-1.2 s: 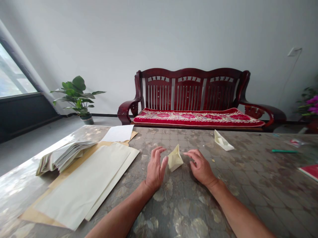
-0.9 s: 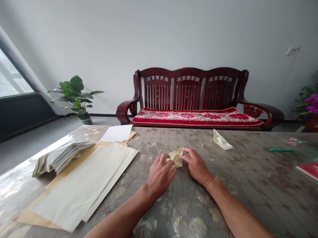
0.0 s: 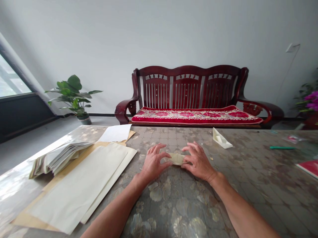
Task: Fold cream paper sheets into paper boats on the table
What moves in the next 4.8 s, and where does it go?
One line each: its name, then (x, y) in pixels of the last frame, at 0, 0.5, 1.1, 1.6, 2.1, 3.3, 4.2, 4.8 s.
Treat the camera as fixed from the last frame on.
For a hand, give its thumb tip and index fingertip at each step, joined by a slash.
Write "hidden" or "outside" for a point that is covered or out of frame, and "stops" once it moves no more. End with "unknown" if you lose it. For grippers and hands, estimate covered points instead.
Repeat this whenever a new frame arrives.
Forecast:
cream paper boat: (177, 159) (177, 161) (177, 163) (179, 162) (180, 163) (175, 166) stops
left hand: (170, 163)/(170, 158) (170, 157)/(168, 159) (168, 161)/(167, 160) (165, 162)/(174, 154) (176, 178)/(183, 164) (165, 175)/(166, 157) (168, 167)/(170, 164) (167, 167)/(172, 166)
right hand: (182, 164)/(185, 164) (184, 158)/(186, 160) (184, 160)/(186, 159) (188, 158)/(190, 157) (190, 156)/(186, 153) (191, 162)/(186, 155) (186, 166)/(181, 161) (183, 164)/(176, 164)

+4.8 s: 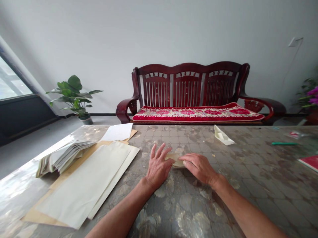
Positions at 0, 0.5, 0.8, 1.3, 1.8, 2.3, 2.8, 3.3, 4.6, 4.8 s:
cream paper boat: (177, 161) (179, 167) (178, 164) stops
left hand: (170, 164)/(174, 163) (168, 164)/(176, 165) (169, 166)/(176, 159) (170, 166)/(177, 167) (170, 166)/(177, 167) (170, 165)/(176, 167) (170, 166)/(175, 168) (170, 166)/(174, 168) (160, 161)/(168, 154) (159, 161)/(168, 154)
right hand: (185, 161)/(178, 161) (186, 164)/(177, 159) (183, 163)/(182, 168) (183, 165)/(180, 169) (182, 164)/(178, 169) (183, 164)/(180, 169) (184, 164)/(181, 170) (184, 164)/(182, 170) (198, 157)/(189, 155) (197, 157)/(189, 157)

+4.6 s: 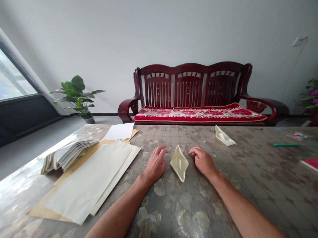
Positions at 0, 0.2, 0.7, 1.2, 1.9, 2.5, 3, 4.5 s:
cream paper boat: (179, 163) (179, 163) (179, 163) (179, 163) (179, 163) (182, 160) (179, 159) (237, 130)
right hand: (199, 157)/(189, 155) (198, 157)/(189, 157) (195, 155)/(188, 157) (192, 154)/(187, 154) (203, 167)/(198, 159) (187, 176)/(186, 177) (186, 176)/(182, 170) (248, 138)/(245, 137)

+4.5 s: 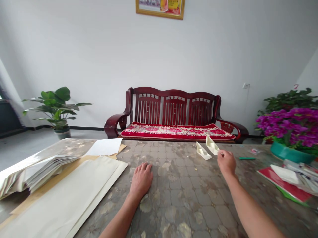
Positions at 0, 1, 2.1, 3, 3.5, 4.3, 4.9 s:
cream paper sheet: (65, 197) (65, 197) (65, 197) (61, 200) (121, 173) (149, 175) (165, 174)
left hand: (149, 172)/(152, 166) (150, 171)/(152, 165) (150, 172)/(152, 167) (99, 183)/(102, 178) (136, 179)/(144, 168) (164, 187)/(174, 176) (156, 175)/(161, 171)
right hand: (220, 152)/(218, 151) (219, 156)/(216, 155) (215, 154)/(213, 145) (171, 173)/(168, 173) (174, 171)/(171, 164) (180, 177)/(171, 170) (191, 178)/(189, 179)

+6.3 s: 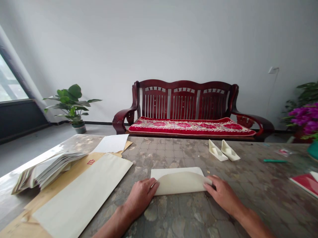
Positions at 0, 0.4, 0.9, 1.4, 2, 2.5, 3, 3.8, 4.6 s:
left hand: (157, 183)/(153, 193) (155, 179)/(151, 186) (155, 175)/(152, 179) (154, 173)/(151, 177) (154, 172)/(151, 177) (153, 174)/(160, 164) (169, 181)/(165, 178) (178, 186)/(175, 171) (165, 185)/(166, 171)
right hand: (204, 182)/(206, 187) (203, 177)/(204, 182) (203, 177)/(203, 180) (202, 176)/(202, 179) (202, 175)/(202, 178) (202, 176)/(203, 172) (201, 176)/(199, 178) (188, 176)/(180, 170) (181, 181)/(183, 168)

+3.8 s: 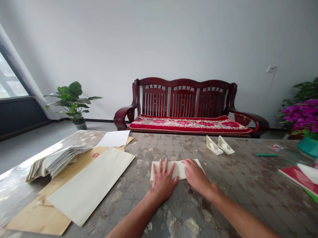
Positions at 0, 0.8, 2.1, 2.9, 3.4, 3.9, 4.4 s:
cream paper sheet: (177, 170) (174, 171) (180, 172) (177, 167) (174, 178) (167, 182) (178, 180)
left hand: (177, 176)/(174, 163) (165, 176)/(166, 164) (161, 176)/(159, 159) (159, 172)/(162, 155) (160, 171)/(166, 172) (162, 172)/(160, 170) (160, 177)/(163, 176)
right hand: (186, 167)/(179, 163) (180, 172)/(182, 161) (199, 167)/(196, 162) (196, 169)/(190, 168) (195, 173)/(188, 166) (186, 175)/(177, 164) (195, 174)/(186, 171)

